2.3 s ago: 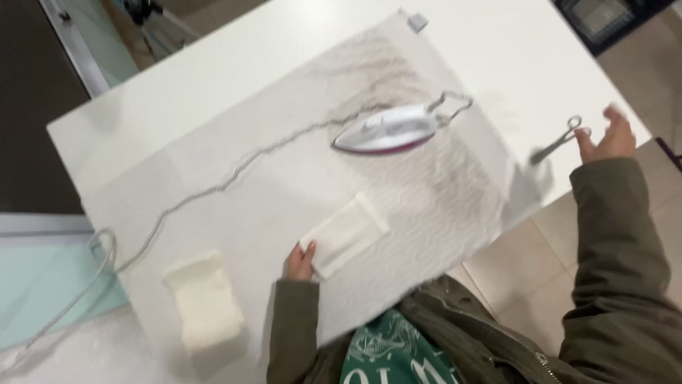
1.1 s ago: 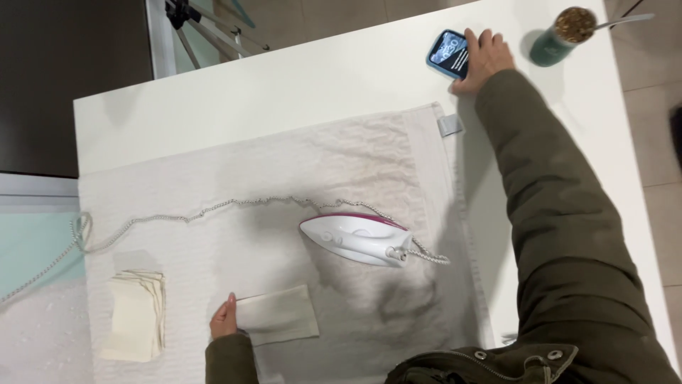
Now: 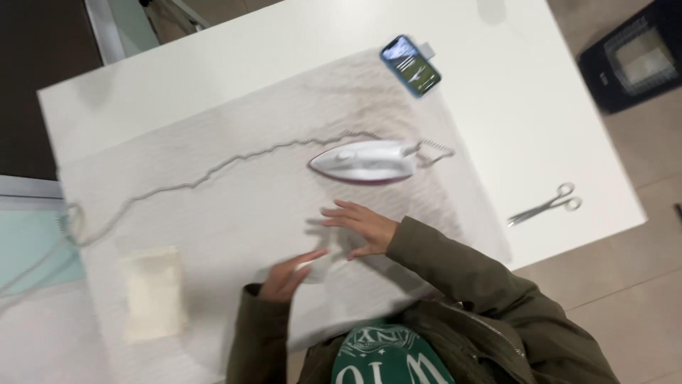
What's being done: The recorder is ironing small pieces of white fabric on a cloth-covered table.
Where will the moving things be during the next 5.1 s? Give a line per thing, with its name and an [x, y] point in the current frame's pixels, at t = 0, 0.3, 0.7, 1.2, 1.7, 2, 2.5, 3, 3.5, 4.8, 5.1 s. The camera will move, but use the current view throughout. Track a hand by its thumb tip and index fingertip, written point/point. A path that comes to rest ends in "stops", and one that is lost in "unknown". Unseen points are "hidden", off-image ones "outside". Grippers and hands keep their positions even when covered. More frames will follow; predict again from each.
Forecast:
white and magenta iron: [364, 162] [364, 162] [364, 154] [370, 227] [364, 214] [362, 215] [369, 223] [377, 230] [313, 240] [301, 228] [303, 233]
small white fabric piece: [328, 254] [335, 247] [333, 231] [326, 230] stops
left hand: [307, 266]/[320, 252] [298, 238]/[312, 230] [300, 240]/[292, 227] [334, 246]/[327, 222] [339, 239]/[327, 213] [333, 239]/[323, 215] [328, 239]/[317, 216] [311, 247]/[298, 225] [276, 250]/[264, 227] [267, 247]/[257, 225] [268, 248]/[258, 224]
right hand: [351, 261]/[327, 222] [361, 239]/[361, 229] [371, 156]/[375, 134] [363, 237]/[380, 233] [359, 227]/[379, 224] [357, 227]/[377, 224] [364, 232]/[384, 229] [372, 240]/[392, 233] [303, 254]/[321, 249] [286, 236]/[310, 241] [287, 237]/[309, 240]

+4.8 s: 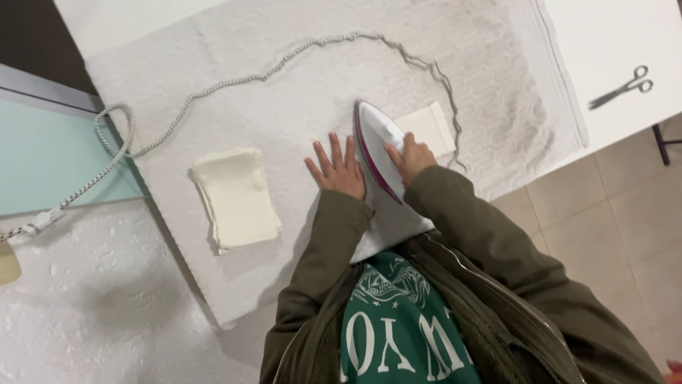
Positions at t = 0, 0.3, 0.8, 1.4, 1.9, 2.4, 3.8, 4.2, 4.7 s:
white and magenta iron: [382, 147] [385, 152] [385, 145] [390, 155] [387, 151] [392, 149] [394, 146] [399, 151] [401, 151]
left hand: [356, 164]/[349, 139] [358, 166]/[349, 138] [359, 168]/[350, 140] [359, 167]/[352, 140] [362, 169]/[347, 144] [361, 168]/[347, 143] [371, 171]/[360, 143] stops
right hand: [386, 150]/[405, 156] [387, 151]/[406, 155] [389, 149]/[409, 154] [390, 150]/[409, 156] [389, 149]/[409, 157] [394, 147]/[415, 153] [399, 147]/[419, 153] [402, 147]/[421, 152] [406, 145]/[425, 151]

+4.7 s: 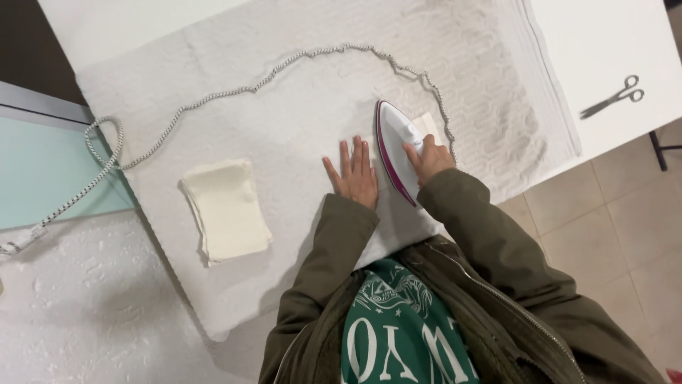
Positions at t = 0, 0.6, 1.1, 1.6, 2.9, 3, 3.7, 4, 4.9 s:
white and magenta iron: [400, 148] [400, 137] [402, 135] [404, 135] [409, 143] [408, 140] [415, 140] [411, 131] [422, 132]
left hand: [372, 166]/[363, 139] [371, 167]/[362, 139] [371, 167]/[361, 139] [371, 166]/[362, 138] [383, 158]/[374, 130] [383, 158]/[374, 131] [384, 159]/[375, 131] [383, 159]/[374, 132] [380, 161]/[370, 134]
right hand: [404, 142]/[424, 148] [406, 138]/[427, 144] [409, 135]/[429, 140] [411, 134]/[430, 142] [414, 137]/[435, 138] [415, 137]/[439, 132] [421, 133]/[439, 140] [421, 130]/[441, 133] [429, 126]/[448, 132]

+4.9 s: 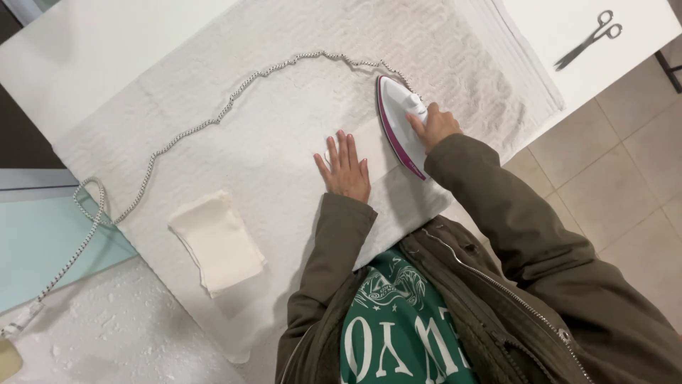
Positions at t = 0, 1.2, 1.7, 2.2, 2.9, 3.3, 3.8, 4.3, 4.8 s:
white and magenta iron: [403, 122] [406, 121] [405, 120] [412, 115] [438, 93] [448, 96] [453, 98] [453, 98] [431, 125]
left hand: [363, 161]/[347, 136] [337, 173]/[320, 150] [344, 170]/[332, 147] [343, 170]/[331, 146] [340, 165]/[327, 149] [339, 159]/[332, 157] [353, 164]/[351, 158] [346, 192]/[350, 185] [330, 188]/[317, 171]
right hand: [406, 116]/[429, 118] [412, 116]/[432, 116] [411, 115]/[431, 117] [419, 108]/[439, 108] [443, 87]/[467, 78] [462, 130]/[449, 125] [388, 135]/[373, 119] [417, 133]/[409, 134] [432, 119]/[450, 109]

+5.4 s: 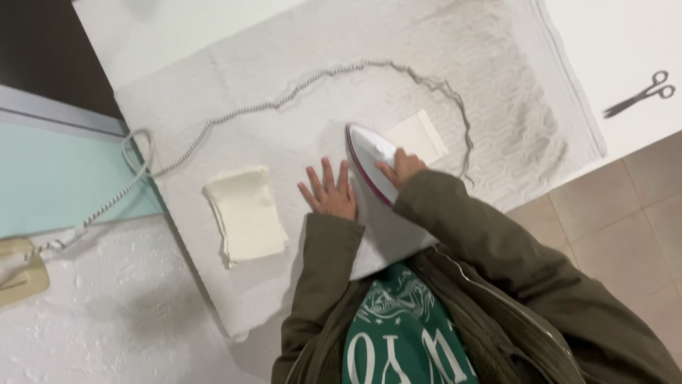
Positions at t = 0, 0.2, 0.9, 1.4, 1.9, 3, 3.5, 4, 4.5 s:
white and magenta iron: [374, 162] [372, 160] [371, 165] [369, 162] [365, 154] [372, 163] [374, 157] [374, 148] [382, 156]

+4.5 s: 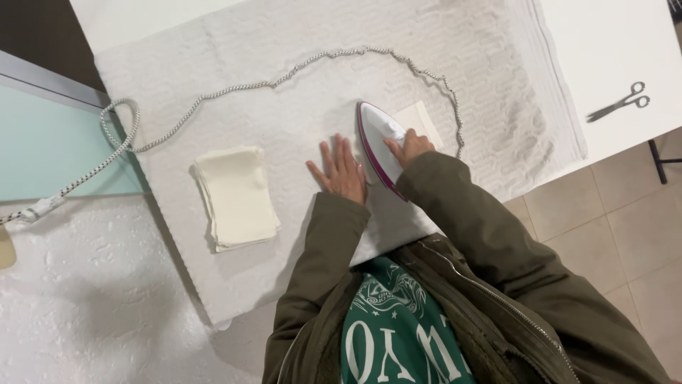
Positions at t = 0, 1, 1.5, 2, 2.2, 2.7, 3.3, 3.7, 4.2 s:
white and magenta iron: [382, 145] [388, 134] [392, 134] [400, 139] [401, 138] [399, 135] [409, 129] [418, 130] [424, 128]
left hand: [357, 165]/[341, 141] [366, 164]/[353, 138] [366, 165]/[353, 139] [364, 166]/[352, 139] [364, 165]/[351, 139] [382, 158]/[372, 131] stops
right hand: [384, 140]/[407, 141] [392, 134]/[414, 139] [394, 129]/[416, 134] [402, 133]/[422, 138] [402, 132]/[425, 136] [403, 132]/[424, 138] [414, 125]/[435, 131] [421, 123]/[442, 128] [430, 117]/[450, 123]

